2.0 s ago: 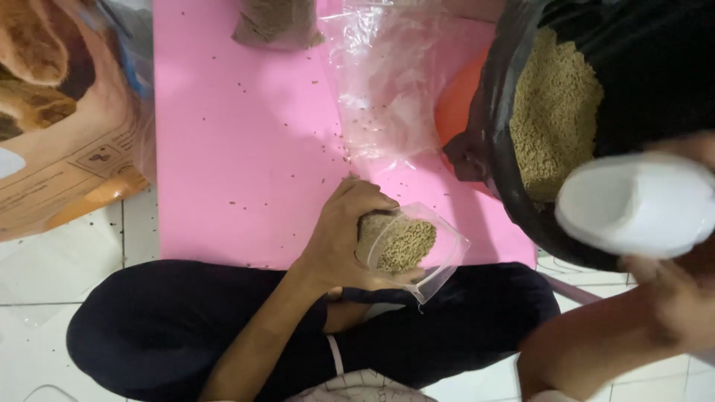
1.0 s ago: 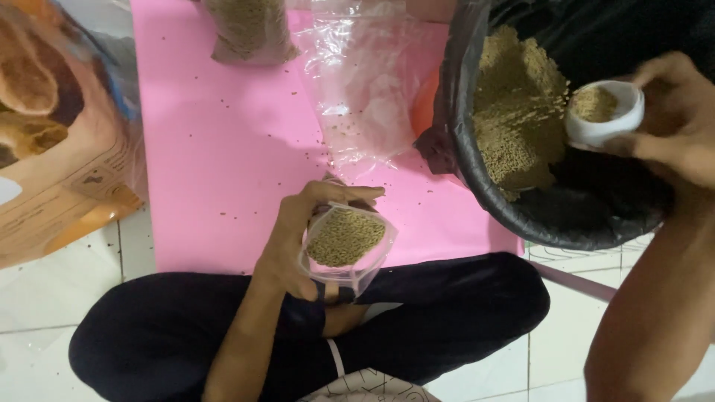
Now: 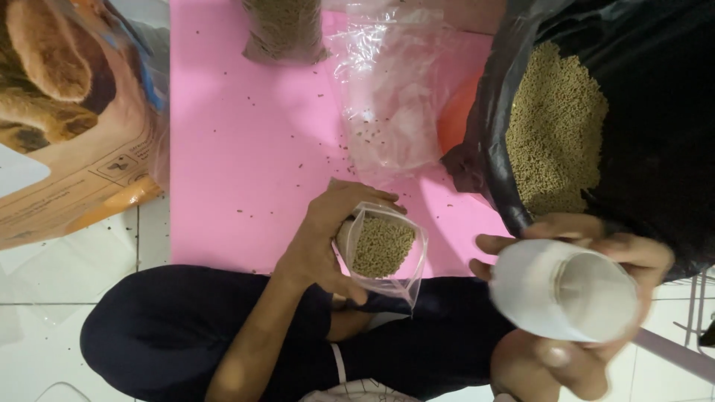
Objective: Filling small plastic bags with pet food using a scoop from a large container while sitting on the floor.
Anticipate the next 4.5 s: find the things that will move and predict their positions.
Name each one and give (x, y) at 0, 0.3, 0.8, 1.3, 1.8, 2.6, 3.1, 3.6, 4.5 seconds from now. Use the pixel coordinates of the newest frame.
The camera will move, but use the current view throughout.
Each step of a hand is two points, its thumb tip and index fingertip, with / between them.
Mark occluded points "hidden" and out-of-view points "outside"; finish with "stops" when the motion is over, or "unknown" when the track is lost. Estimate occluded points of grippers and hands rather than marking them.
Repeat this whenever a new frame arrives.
white plastic scoop cup: (564, 290) (527, 290) (507, 289) (509, 281) (490, 268) (489, 275) (486, 271) (487, 271) (492, 274)
small open zip bag of pellets: (381, 248) (373, 253) (393, 255) (376, 251) (396, 251) stops
left hand: (362, 307)/(392, 210) (346, 299)/(384, 202) (378, 323)/(393, 209) (397, 271)/(376, 215) (424, 285)/(395, 211) (425, 285)/(396, 213) (422, 286)/(396, 213) (420, 282)/(397, 216) (425, 288)/(403, 220)
right hand: (542, 343)/(605, 254) (509, 341)/(566, 261) (485, 322)/(549, 271) (484, 308)/(550, 265) (469, 299)/(536, 257) (463, 300)/(567, 266) (467, 304)/(525, 261) (466, 297)/(522, 258) (474, 301)/(519, 261)

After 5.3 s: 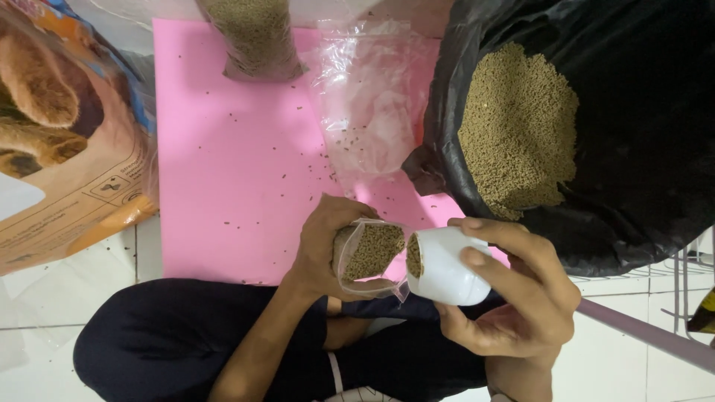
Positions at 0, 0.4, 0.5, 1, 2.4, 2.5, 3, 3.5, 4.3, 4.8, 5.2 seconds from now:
white plastic scoop cup: (449, 266) (448, 266) (447, 266) (449, 265) (450, 266) (447, 265) (444, 267) (421, 271) (422, 274) (425, 277) (416, 285)
right hand: (440, 297)/(486, 253) (440, 295)/(485, 253) (440, 296)/(478, 252) (438, 293)/(475, 252) (438, 294)/(494, 252) (439, 296)/(485, 252) (434, 300)/(472, 255) (416, 300)/(455, 257) (418, 301)/(462, 261) (420, 306)/(457, 262) (416, 325)/(466, 282)

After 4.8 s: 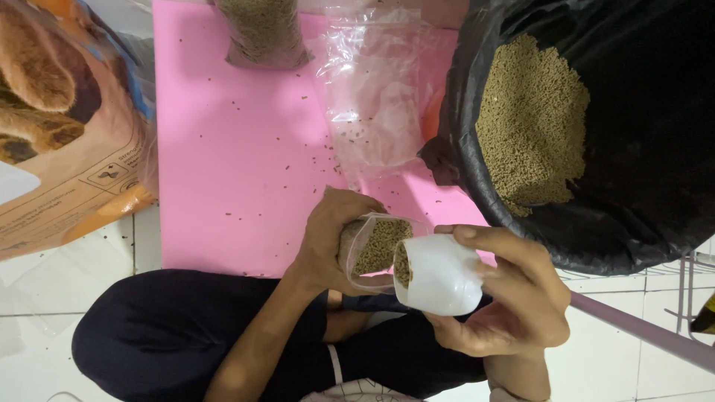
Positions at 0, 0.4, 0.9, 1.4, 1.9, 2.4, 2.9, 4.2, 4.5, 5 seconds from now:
white plastic scoop cup: (438, 275) (429, 284) (439, 281) (457, 281) (462, 280) (462, 281) (458, 279) (464, 278) stops
right hand: (432, 305)/(472, 261) (428, 324)/(483, 282) (435, 313)/(483, 271) (444, 306)/(520, 268) (450, 311)/(538, 269) (450, 313)/(527, 268) (450, 313)/(516, 265) (454, 314)/(520, 263) (455, 313)/(519, 261) (455, 313)/(507, 261)

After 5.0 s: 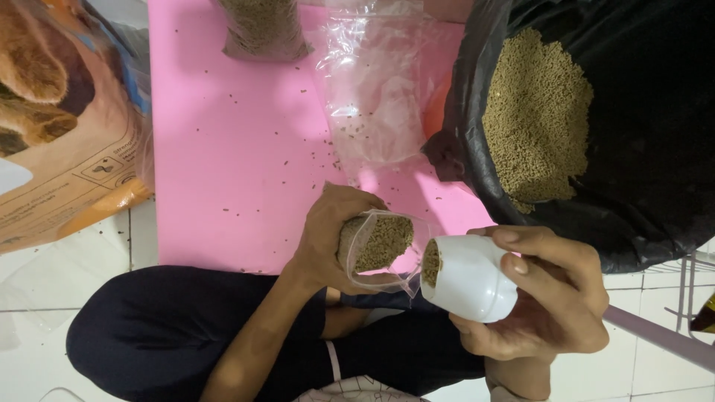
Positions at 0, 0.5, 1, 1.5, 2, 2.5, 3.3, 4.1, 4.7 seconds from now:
white plastic scoop cup: (469, 278) (474, 281) (473, 282) (470, 277) (441, 267) (503, 261) (475, 254) (464, 275) (461, 275)
small open zip bag of pellets: (380, 247) (381, 247) (381, 248) (382, 249) (375, 242) (383, 229) (381, 247) stops
left hand: (404, 281)/(379, 213) (401, 281)/(379, 213) (404, 282)/(379, 214) (399, 287)/(380, 211) (385, 305)/(396, 201) (392, 283)/(373, 192) (389, 284)/(377, 200) (396, 288)/(387, 201) (398, 285)/(388, 205)
right hand: (460, 313)/(513, 260) (467, 320)/(522, 265) (467, 322)/(516, 266) (463, 318)/(510, 265) (434, 301)/(490, 263) (488, 308)/(540, 268) (446, 273)/(570, 248) (443, 301)/(508, 259) (442, 304)/(542, 254)

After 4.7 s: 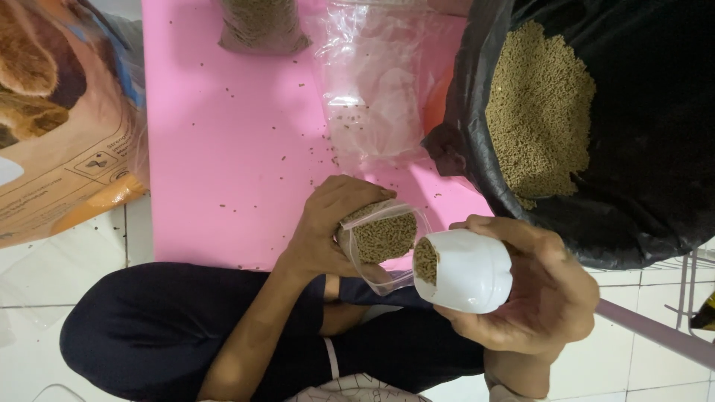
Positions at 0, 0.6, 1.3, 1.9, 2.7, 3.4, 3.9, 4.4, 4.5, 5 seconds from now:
left hand: (397, 280)/(387, 199) (394, 284)/(386, 198) (391, 283)/(384, 199) (395, 283)/(385, 200) (393, 282)/(376, 179) (399, 283)/(385, 196) (398, 282)/(377, 188) (402, 281)/(384, 200) (403, 281)/(384, 200) (397, 281)/(376, 192)
right hand: (442, 300)/(547, 249) (441, 309)/(501, 254) (440, 306)/(497, 256) (450, 310)/(511, 249) (458, 309)/(568, 217) (457, 309)/(572, 238) (451, 314)/(541, 231) (454, 313)/(516, 243) (454, 310)/(511, 235) (457, 323)/(506, 225)

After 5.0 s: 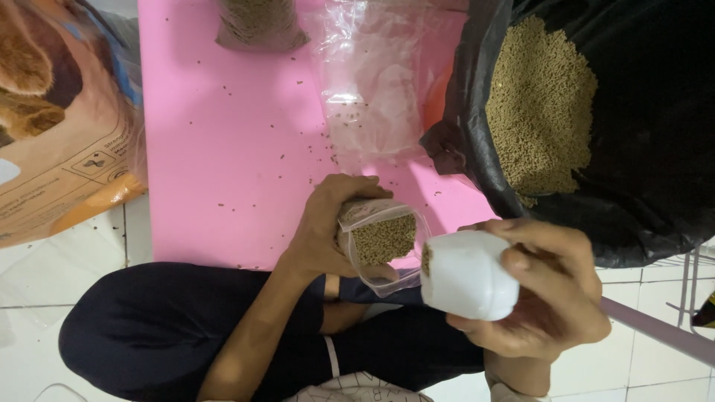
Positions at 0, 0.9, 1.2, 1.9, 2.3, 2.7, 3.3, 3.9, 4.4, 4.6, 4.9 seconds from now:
white plastic scoop cup: (469, 275) (476, 265) (471, 268) (462, 274) (477, 268) (475, 271) (478, 275) (488, 273) (471, 275) (481, 273) (485, 273)
right hand: (458, 322)/(507, 224) (463, 309)/(519, 229) (457, 305)/(517, 243) (457, 314)/(504, 263) (461, 302)/(517, 246) (460, 308)/(514, 259) (458, 307)/(516, 240) (466, 308)/(587, 264) (459, 312)/(524, 249) (463, 312)/(555, 250) (461, 310)/(571, 268)

